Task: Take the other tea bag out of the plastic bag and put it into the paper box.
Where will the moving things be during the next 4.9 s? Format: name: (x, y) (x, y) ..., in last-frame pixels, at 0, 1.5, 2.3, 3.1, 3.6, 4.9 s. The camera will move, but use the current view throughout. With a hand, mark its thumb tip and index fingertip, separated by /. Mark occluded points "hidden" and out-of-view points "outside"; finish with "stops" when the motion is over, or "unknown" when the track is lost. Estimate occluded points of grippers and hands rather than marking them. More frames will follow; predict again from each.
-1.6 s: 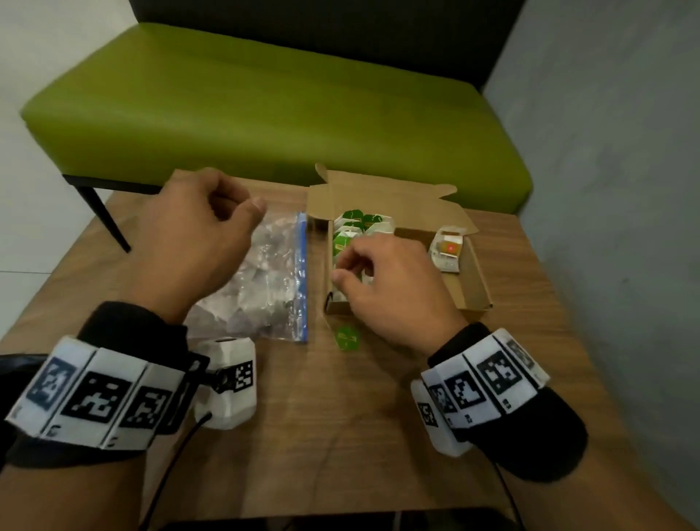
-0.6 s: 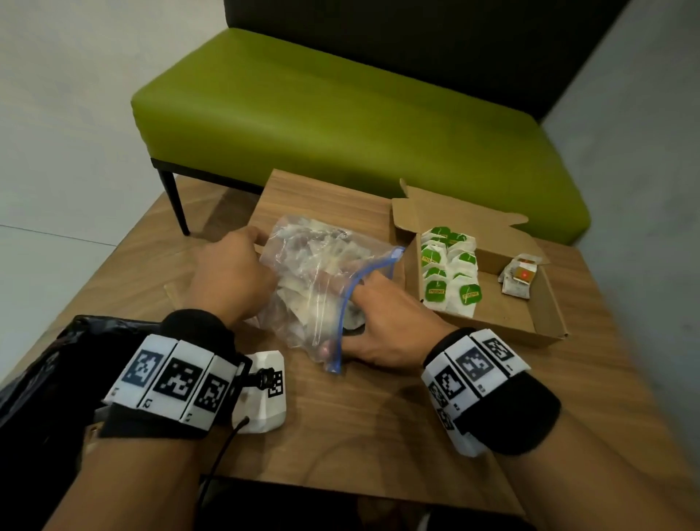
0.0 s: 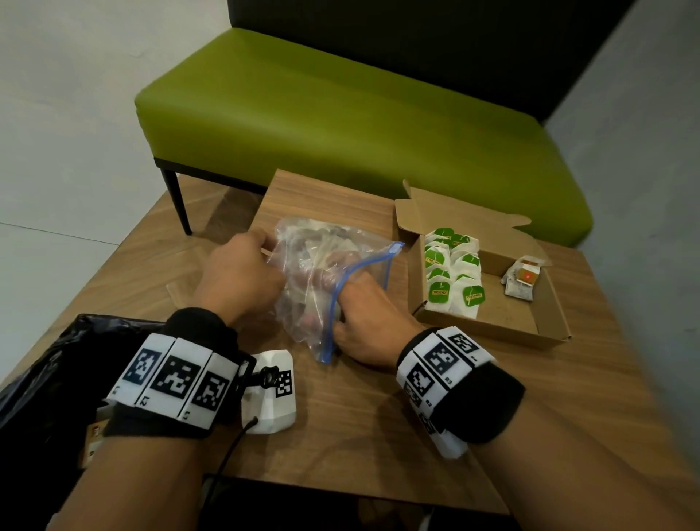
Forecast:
clear zip plastic bag with blue seal: (323, 282) (334, 272) (328, 273) (329, 273) (326, 269) (319, 262)
bunch of white tea bags: hidden (402, 252) hidden (380, 262) (358, 259) (497, 263)
left hand: (287, 269)/(284, 246) (286, 286)/(280, 269) (283, 288)/(287, 269) (285, 293)/(288, 267) (286, 287)/(293, 266) (502, 219)/(477, 197)
right hand: (316, 315)/(305, 291) (383, 239)/(389, 261) (362, 273)/(365, 262) (362, 265)/(364, 275) (361, 262)/(365, 271) (491, 252)/(499, 273)

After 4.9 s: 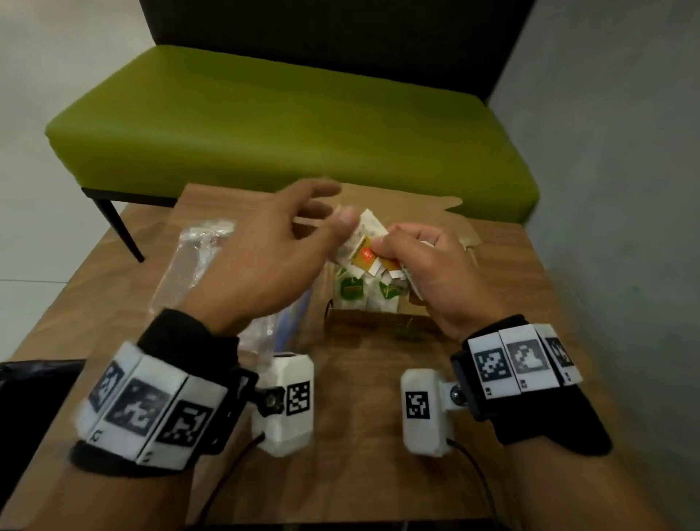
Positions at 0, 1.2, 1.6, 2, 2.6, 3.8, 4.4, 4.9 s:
bunch of white tea bags: (374, 252) (493, 261) (491, 276) (486, 285) (508, 271) (509, 276) (504, 277) (502, 277)
tea bag with orange tag: hidden hidden (479, 245) (482, 238) (493, 251) (490, 256) (439, 253) (426, 262)
left hand: (354, 205)/(346, 185) (495, 223)/(469, 234) (477, 235)/(469, 239) (475, 235)/(483, 232) (480, 246)/(485, 235) (490, 224)/(495, 204) (448, 238)/(449, 237) (428, 240)/(432, 240)
right hand: (369, 241)/(375, 263) (482, 253)/(477, 241) (465, 266)/(464, 247) (469, 268)/(466, 252) (475, 255)/(486, 244) (478, 269)/(482, 259) (476, 268)/(477, 263) (473, 274)/(474, 265)

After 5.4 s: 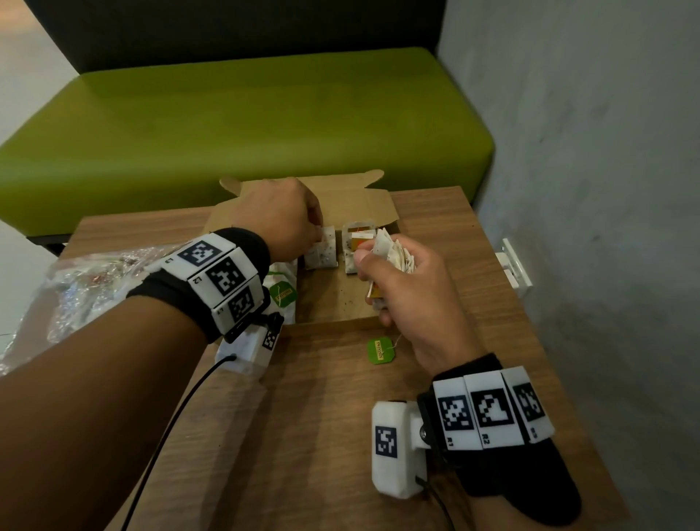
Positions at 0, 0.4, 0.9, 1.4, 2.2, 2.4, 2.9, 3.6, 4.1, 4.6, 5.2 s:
bunch of white tea bags: (388, 261) (388, 278) (390, 284) (400, 282) (380, 276) (377, 273) (381, 274) (374, 283) (387, 276) (382, 265) (390, 267)
tea bag with orange tag: hidden (385, 259) (386, 262) (388, 252) (357, 220) (353, 227) (323, 254) (320, 257) (317, 261) (317, 261) hidden
tea bag with orange tag: hidden hidden hidden hidden hidden hidden hidden (347, 258) (349, 243) (342, 226) (316, 273)
left hand: (320, 226)/(322, 227) (384, 208)/(371, 223) (398, 273)/(400, 229) (398, 240)/(380, 235) (365, 201)/(365, 195) (356, 214)/(357, 213) (323, 238)/(328, 231) (364, 256)/(363, 237) (340, 210)/(352, 204) (350, 223)/(352, 216) (322, 253)/(323, 250)
right hand: (356, 251)/(355, 255) (399, 204)/(351, 233) (401, 218)/(354, 232) (406, 216)/(358, 228) (348, 234)/(349, 227) (347, 237)/(349, 232) (357, 232)/(356, 244) (367, 229)/(349, 235) (352, 243)/(353, 242) (340, 249)/(345, 231) (356, 243)/(357, 244)

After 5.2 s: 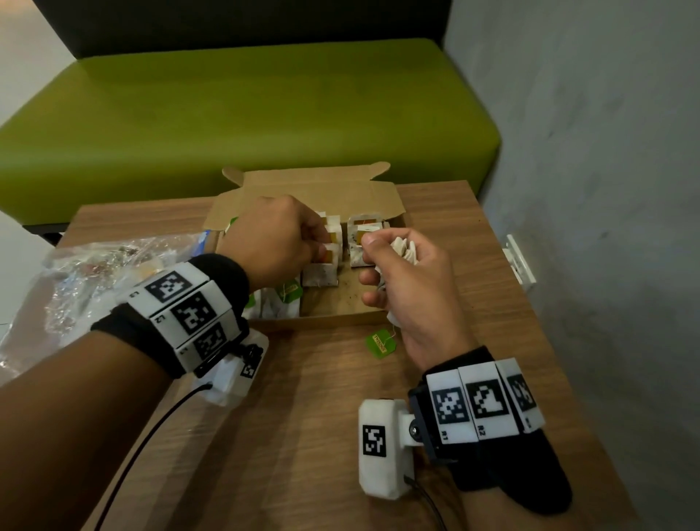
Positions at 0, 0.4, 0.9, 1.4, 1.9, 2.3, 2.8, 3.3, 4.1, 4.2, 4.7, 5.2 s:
bunch of white tea bags: (398, 261) (393, 274) (389, 275) (387, 285) (397, 264) (412, 246) (391, 249) (366, 257) (403, 239) (404, 240) (390, 258) (392, 254)
tea bag with orange tag: hidden hidden hidden (358, 218) (342, 221) (343, 229) (348, 187) (317, 177) (336, 259) (335, 257) (344, 229) (352, 221)
left hand: (326, 246)/(328, 242) (330, 241)/(327, 239) (391, 260)/(390, 236) (339, 215)/(350, 203) (336, 224)/(331, 206) (346, 213)/(344, 218) (340, 177)/(334, 185) (306, 164)/(298, 177) (346, 249)/(336, 261) (352, 246)/(338, 260) (346, 226)/(333, 214) (345, 215)/(341, 206)
right hand: (363, 235)/(364, 236) (381, 214)/(367, 226) (409, 206)/(359, 218) (355, 230)/(352, 225) (354, 239)/(356, 226) (367, 220)/(367, 223) (342, 231)/(362, 193) (322, 238)/(320, 263) (362, 219)/(354, 212) (368, 220)/(352, 214) (353, 224)/(349, 213) (352, 227)/(357, 216)

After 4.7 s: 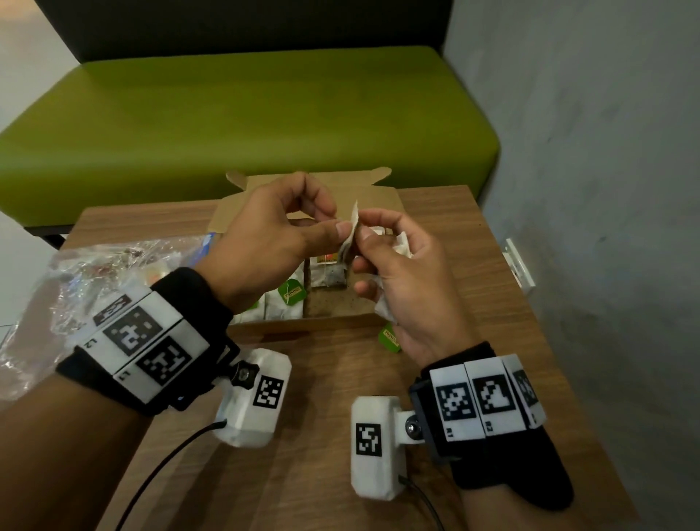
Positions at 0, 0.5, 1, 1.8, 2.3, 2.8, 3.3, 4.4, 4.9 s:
bunch of white tea bags: (394, 261) (396, 257) (407, 255) (402, 285) (402, 277) (403, 277) (405, 257) (393, 250) (404, 242)
tea bag with orange tag: (350, 232) (359, 224) (356, 233) (371, 262) stops
left hand: (351, 229)/(338, 217) (350, 219)/(346, 209) (350, 228)/(352, 222) (386, 214)/(377, 204) (403, 262)/(404, 238) (341, 216)/(356, 204) (350, 213)/(346, 213) (348, 195)/(354, 196) (377, 207)/(371, 204)
right hand: (358, 228)/(354, 216) (357, 231)/(362, 219) (366, 231)/(369, 233) (425, 194)/(389, 224) (441, 200)/(382, 218) (372, 219)/(367, 219) (362, 241)/(371, 239) (343, 236)/(351, 223) (361, 225)/(364, 224)

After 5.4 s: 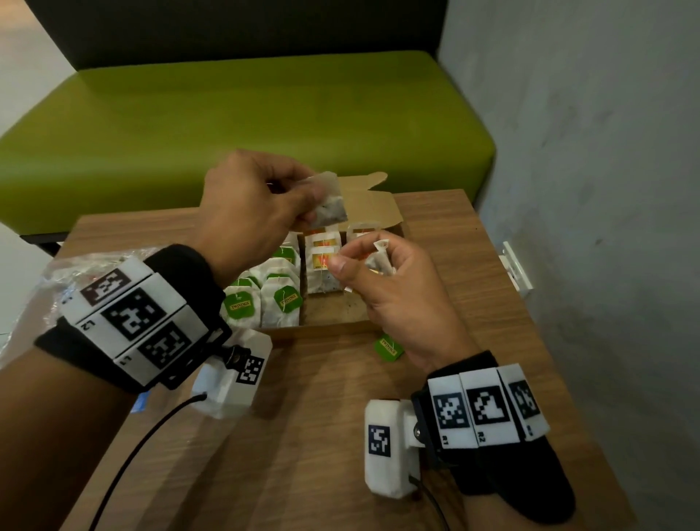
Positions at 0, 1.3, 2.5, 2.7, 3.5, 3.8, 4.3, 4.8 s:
bunch of white tea bags: (380, 258) (405, 241) (398, 242) (405, 238) (399, 248) (430, 241) (407, 278) (394, 267)
tea bag with orange tag: (322, 200) (334, 268) (339, 246) (349, 245) (343, 232) (349, 250) (368, 269) (364, 282)
left hand: (320, 183)/(322, 181) (349, 252)/(336, 275) (368, 238)/(331, 216) (367, 226)/(338, 225) (345, 227)/(342, 213) (351, 237)/(345, 233) (372, 254)/(360, 253) (382, 251)/(380, 240)
right hand: (334, 259)/(340, 259) (365, 233)/(371, 234) (361, 238)/(353, 233) (367, 232)/(364, 230) (357, 237)/(364, 233) (399, 214)/(393, 243) (406, 241)/(383, 227) (425, 206)/(378, 220)

